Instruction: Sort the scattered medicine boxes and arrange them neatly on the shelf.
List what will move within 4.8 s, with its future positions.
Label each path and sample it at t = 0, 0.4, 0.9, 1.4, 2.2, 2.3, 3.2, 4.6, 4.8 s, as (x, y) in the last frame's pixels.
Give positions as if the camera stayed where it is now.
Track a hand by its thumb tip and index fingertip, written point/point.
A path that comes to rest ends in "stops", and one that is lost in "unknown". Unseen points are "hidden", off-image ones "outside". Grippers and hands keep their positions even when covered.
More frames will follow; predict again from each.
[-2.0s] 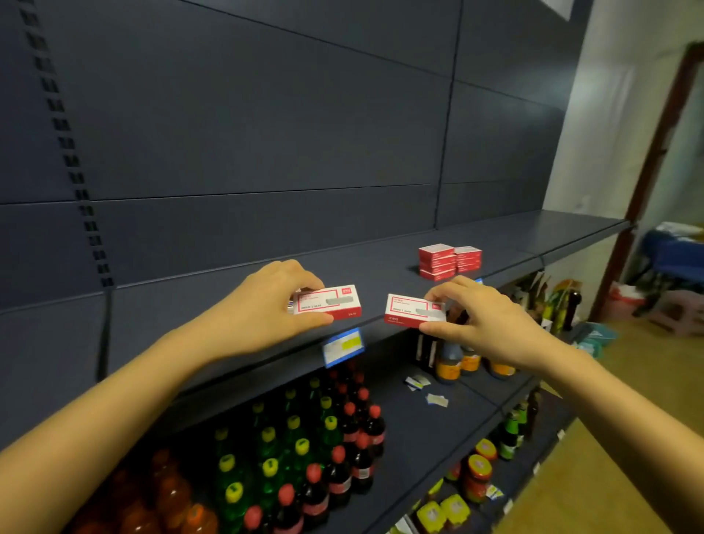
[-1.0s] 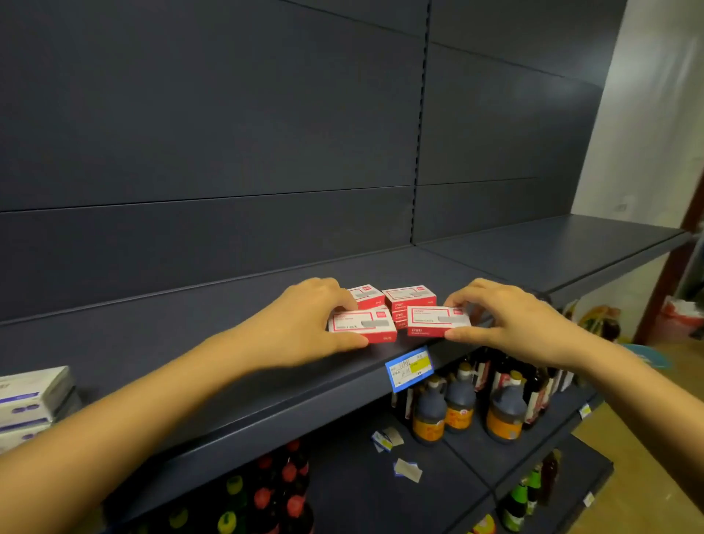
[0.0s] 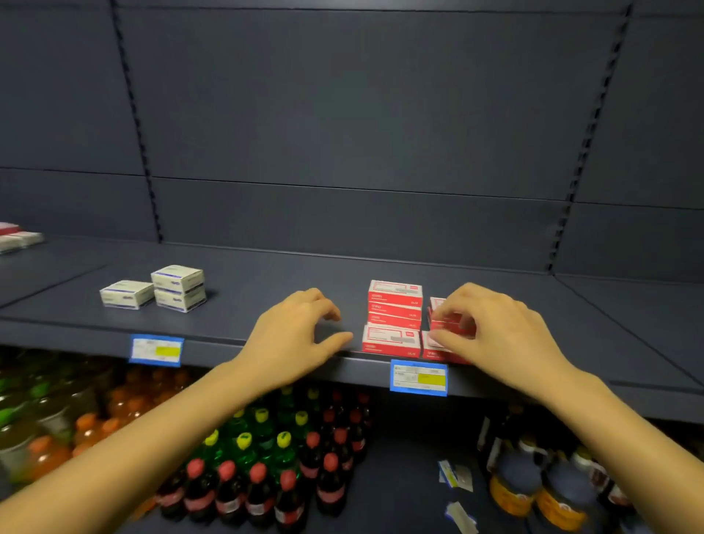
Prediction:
white medicine box with blue stripe: hidden hidden outside outside outside outside outside (137, 275) (137, 276)
red and white medicine box: hidden outside outside outside outside outside outside (143, 272) (172, 283)
left hand: (355, 329)/(345, 313) (153, 308)/(153, 305) outside outside outside outside outside (121, 284)/(132, 269) (123, 251)/(145, 240)
right hand: (426, 328)/(429, 315) (243, 302)/(242, 288) outside outside outside/(20, 222) outside/(19, 226) outside/(15, 214) (130, 283)/(165, 260) (159, 295)/(194, 272)

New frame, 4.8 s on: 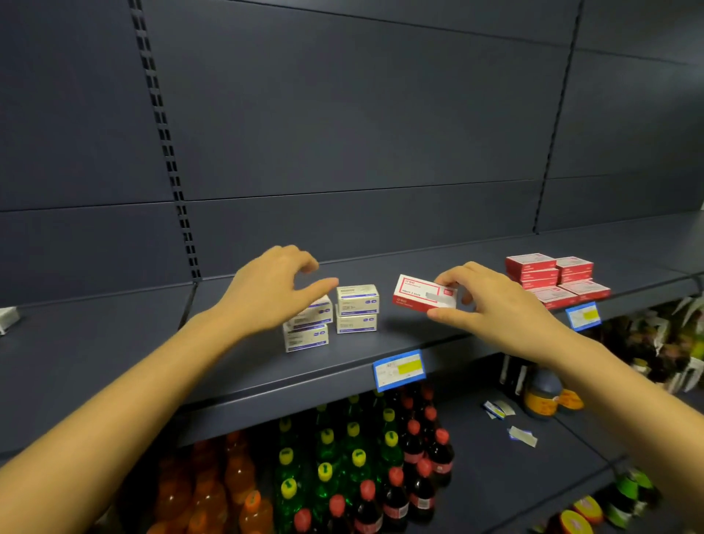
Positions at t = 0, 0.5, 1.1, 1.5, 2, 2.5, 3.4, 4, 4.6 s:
red and white medicine box: (425, 294) (523, 289) (589, 249) (581, 255) hidden hidden hidden hidden hidden
left hand: (336, 279)/(320, 265) (456, 262)/(442, 243) (503, 248)/(487, 237) (500, 252)/(479, 243) (476, 278)/(448, 271) (348, 360)/(306, 351) outside outside outside
right hand: (426, 308)/(430, 279) (524, 299)/(524, 275) (589, 259)/(581, 243) (582, 264)/(561, 249) (545, 255)/(514, 237) (416, 310)/(380, 293) outside outside outside

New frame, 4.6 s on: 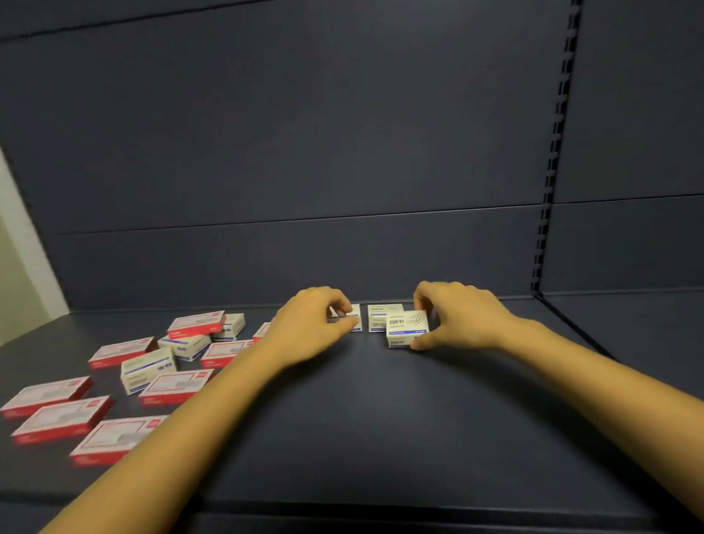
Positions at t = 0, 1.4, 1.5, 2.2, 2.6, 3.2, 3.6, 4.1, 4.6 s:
white medicine box with blue stripe: (348, 318) outside outside outside outside stops
white medicine box with blue stripe: (407, 328) outside outside outside outside stops
red and white medicine box: (281, 334) (281, 334) (281, 334) (281, 334) (281, 334) (281, 334) (281, 334) (281, 334) (251, 325)
left hand: (356, 313)/(351, 310) outside outside outside outside (407, 448)/(371, 433) (253, 366)/(244, 353) (267, 344)/(271, 320) (245, 334)/(242, 310)
right hand: (404, 342)/(419, 311) outside outside outside outside (557, 413)/(536, 385) (367, 355)/(368, 341) (309, 352)/(325, 333) (274, 359)/(309, 340)

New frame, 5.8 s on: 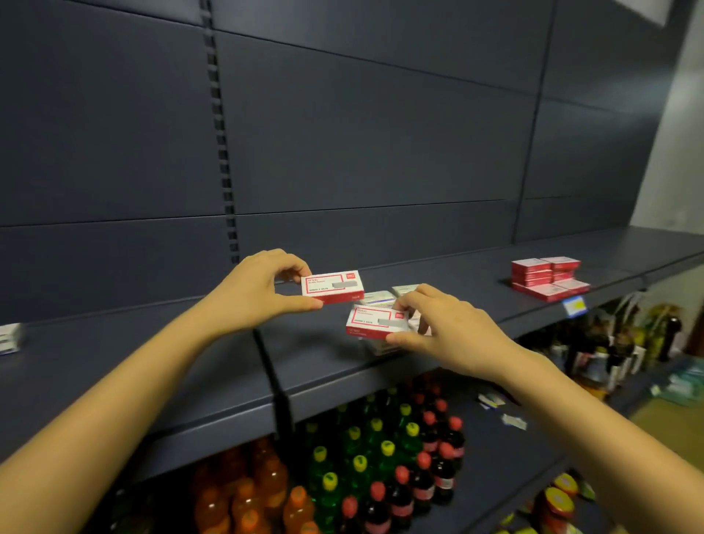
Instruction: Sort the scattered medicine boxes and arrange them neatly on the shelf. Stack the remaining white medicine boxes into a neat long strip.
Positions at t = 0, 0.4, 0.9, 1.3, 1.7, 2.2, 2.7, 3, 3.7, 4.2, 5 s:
red and white medicine box: (332, 286) (484, 293) (542, 289) (544, 282) stops
red and white medicine box: (377, 323) (551, 322) (600, 303) (591, 278) (582, 275) (574, 280) stops
left hand: (323, 302)/(317, 280) (483, 304)/(469, 283) (544, 291)/(526, 275) (548, 287)/(530, 274) (550, 290)/(537, 277) (537, 282)/(526, 276) (486, 314)/(467, 309) (422, 366)/(390, 366) outside outside outside
right hand: (382, 329)/(389, 301) (561, 330)/(558, 308) (607, 307)/(604, 286) (599, 281)/(592, 267) (593, 278)/(578, 264) (590, 275)/(583, 266) (541, 287)/(521, 278) (485, 310)/(463, 300) (121, 428)/(101, 402) outside outside

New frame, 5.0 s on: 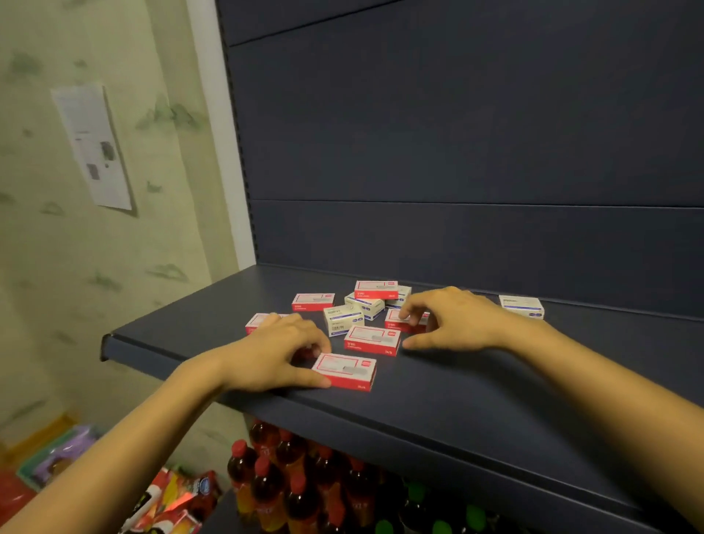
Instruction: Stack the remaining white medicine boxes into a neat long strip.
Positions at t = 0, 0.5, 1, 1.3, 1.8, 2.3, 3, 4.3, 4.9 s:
red and white medicine box: (344, 370) (322, 323) (491, 333) outside hidden hidden hidden hidden hidden
red and white medicine box: (372, 339) (380, 339) (608, 376) outside hidden hidden hidden hidden hidden
left hand: (333, 376)/(335, 354) (308, 337)/(318, 307) (478, 345)/(475, 313) outside unknown
right hand: (396, 340)/(396, 313) (380, 348)/(394, 325) (618, 390)/(640, 364) outside unknown

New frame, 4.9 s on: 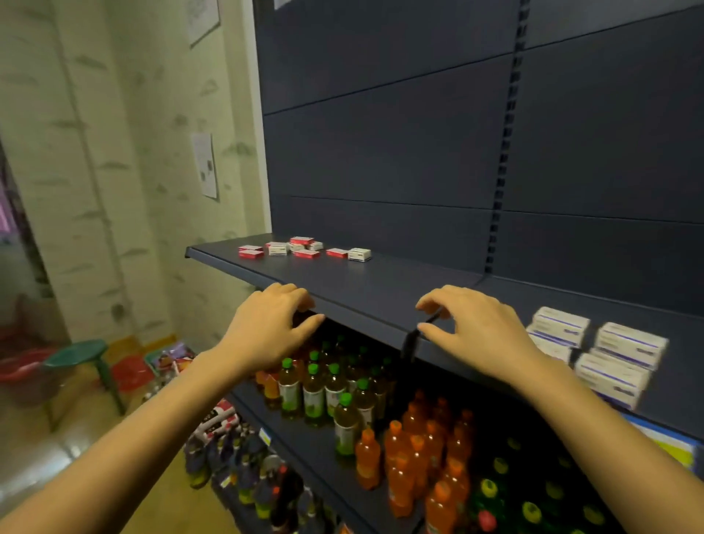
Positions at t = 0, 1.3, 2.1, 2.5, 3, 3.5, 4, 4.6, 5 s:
red and white medicine box: (306, 253) (306, 253) (302, 239) (306, 232) (372, 248) (483, 295) outside outside outside
red and white medicine box: (337, 253) (337, 253) (336, 252) (331, 238) (388, 256) (535, 329) outside hidden hidden
left hand: (327, 310)/(315, 302) (295, 252)/(298, 245) (298, 239)/(303, 229) (301, 233)/(305, 226) (363, 250)/(373, 240) (470, 298)/(483, 284) outside outside outside
right hand: (414, 318)/(410, 301) (340, 243)/(345, 237) (332, 252)/(346, 248) (328, 239)/(341, 233) (381, 258)/(399, 249) (520, 333)/(558, 313) outside unknown

